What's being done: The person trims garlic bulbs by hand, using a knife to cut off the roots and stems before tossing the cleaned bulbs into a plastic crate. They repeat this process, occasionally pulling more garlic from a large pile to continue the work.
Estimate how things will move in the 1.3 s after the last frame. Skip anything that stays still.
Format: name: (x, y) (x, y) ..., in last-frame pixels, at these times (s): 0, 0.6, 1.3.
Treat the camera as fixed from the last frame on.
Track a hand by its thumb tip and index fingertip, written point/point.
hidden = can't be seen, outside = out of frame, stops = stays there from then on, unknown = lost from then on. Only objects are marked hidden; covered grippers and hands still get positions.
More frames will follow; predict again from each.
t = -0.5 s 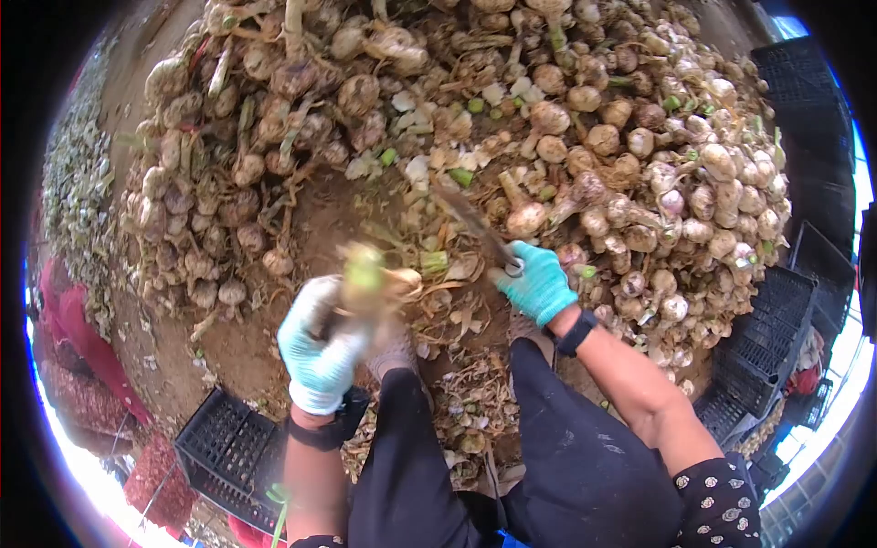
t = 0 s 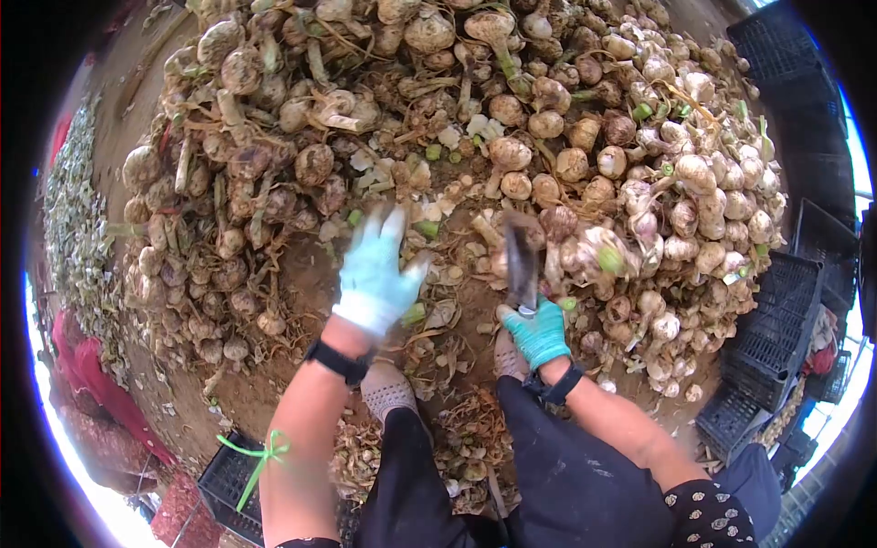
broad-bladed knife: (522, 263) (529, 263) (536, 279)
garlic root and stem trimmings: (411, 205) (404, 219) (400, 342)
left hand: (424, 254)/(403, 203) (437, 245)/(414, 202) (391, 348)/(386, 298)
right hand: (496, 309)/(510, 308) (508, 310)/(514, 304) (519, 331)/(528, 323)

